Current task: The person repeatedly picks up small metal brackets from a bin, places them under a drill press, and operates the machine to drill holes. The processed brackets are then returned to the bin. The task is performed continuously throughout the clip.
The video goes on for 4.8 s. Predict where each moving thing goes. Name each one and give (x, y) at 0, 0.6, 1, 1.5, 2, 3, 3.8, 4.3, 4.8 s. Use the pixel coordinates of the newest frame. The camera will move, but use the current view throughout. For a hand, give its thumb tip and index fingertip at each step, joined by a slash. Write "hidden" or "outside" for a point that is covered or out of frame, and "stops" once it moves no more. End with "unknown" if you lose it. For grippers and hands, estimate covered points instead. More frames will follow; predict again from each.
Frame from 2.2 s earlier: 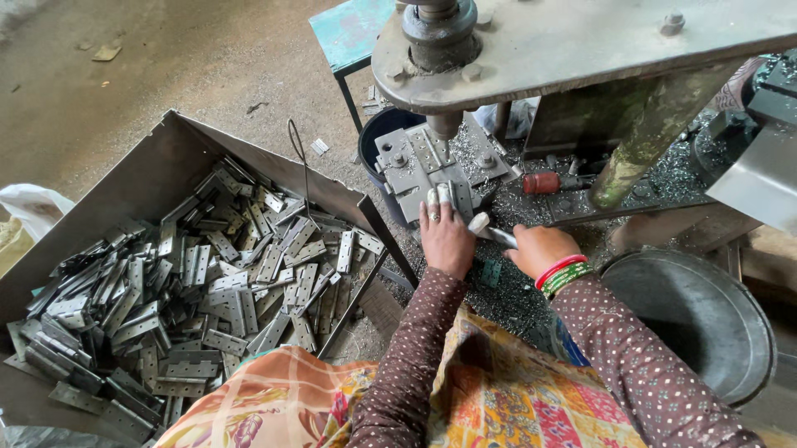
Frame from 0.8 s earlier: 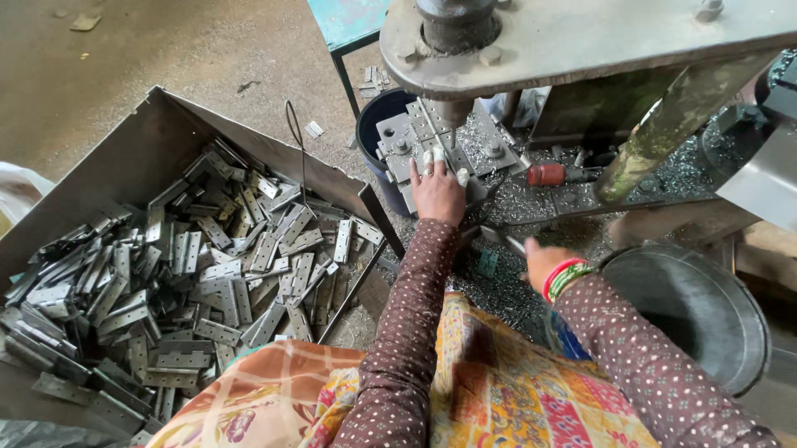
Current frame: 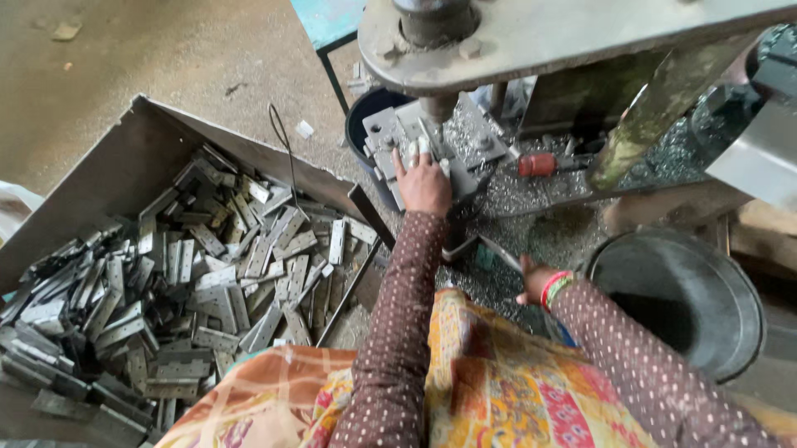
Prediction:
metal hinge: (427, 139) (430, 131) (441, 173) (440, 168) (435, 185) (443, 177) (429, 150) (428, 139) (419, 133)
drill press lever handle: (503, 255) (507, 256) (495, 232) (498, 227) (496, 227) (507, 259) (506, 247) (504, 243) (513, 252)
left hand: (440, 178)/(439, 185) (438, 167)/(439, 173) (462, 210)/(454, 212) (445, 180)/(443, 174) (436, 210)/(416, 194) (455, 197)/(446, 192) (439, 175)/(437, 182) (449, 180)/(442, 184) (403, 198)/(392, 191)
right hand: (521, 307)/(528, 264) (521, 307)/(529, 266) (504, 227)/(528, 210) (506, 214)/(529, 198) (505, 216)/(526, 210) (531, 291)/(535, 273) (524, 288)/(532, 256) (523, 287)/(534, 257) (523, 292)/(537, 261)

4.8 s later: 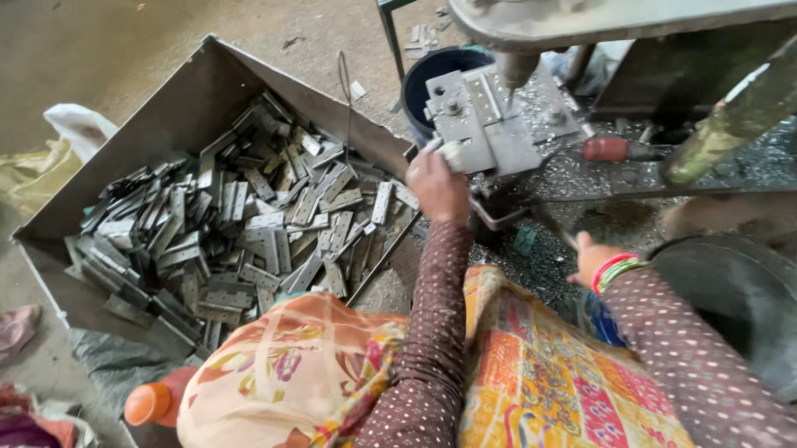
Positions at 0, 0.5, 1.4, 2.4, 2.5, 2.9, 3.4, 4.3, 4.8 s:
metal hinge: (381, 203) (376, 197) (364, 176) (506, 137) (503, 133) (498, 130) (498, 124) (491, 112) (488, 102)
drill press lever handle: (560, 231) (545, 203) (545, 204) (551, 206) (548, 206) (544, 238) (551, 244) (550, 224) (551, 239)
left hand: (453, 162)/(442, 153) (390, 211)/(365, 202) (367, 193)/(359, 193) (507, 166)/(499, 157) (506, 167)/(497, 162) (506, 170)/(498, 168) (504, 157)/(500, 153) (491, 151)/(493, 147) (489, 140)/(488, 148)
right hand: (566, 274)/(585, 243) (554, 225)/(578, 215) (556, 227)/(576, 216) (560, 227)/(579, 216) (561, 228)/(579, 217) (559, 278)/(568, 254) (565, 286)/(576, 249) (562, 268)/(577, 236) (565, 288)/(581, 236)

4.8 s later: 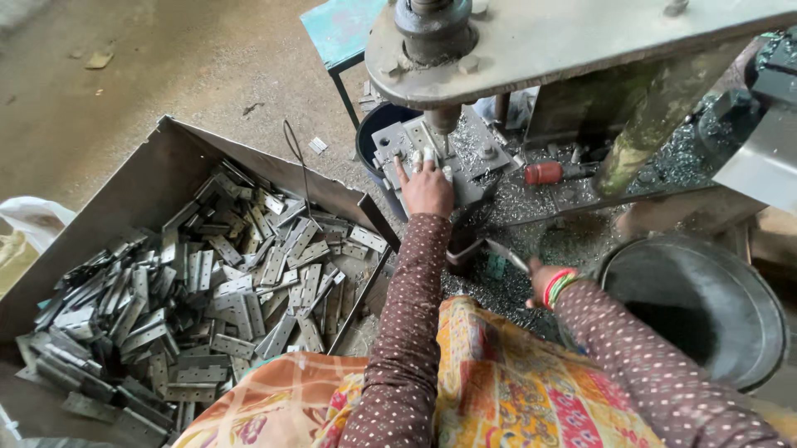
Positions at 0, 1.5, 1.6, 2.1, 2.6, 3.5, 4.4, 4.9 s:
metal hinge: (427, 141) (432, 180) (449, 182) (442, 171) (439, 164) (427, 142) stops
drill press lever handle: (511, 256) (503, 226) (501, 229) (509, 258) (505, 244) (513, 255) (508, 230) (483, 226)
left hand: (436, 173)/(437, 179) (443, 203)/(416, 195) (466, 218)/(443, 214) (454, 196)/(448, 194) (457, 194)/(453, 200) (446, 186)/(445, 192) (360, 203)/(348, 199) (303, 239)/(295, 229)
right hand: (529, 301)/(537, 250) (511, 210)/(528, 199) (507, 210)/(524, 200) (527, 295)/(537, 271) (525, 281)/(536, 256) (532, 298)/(537, 267) (518, 256)/(536, 238) (499, 232)/(515, 220)

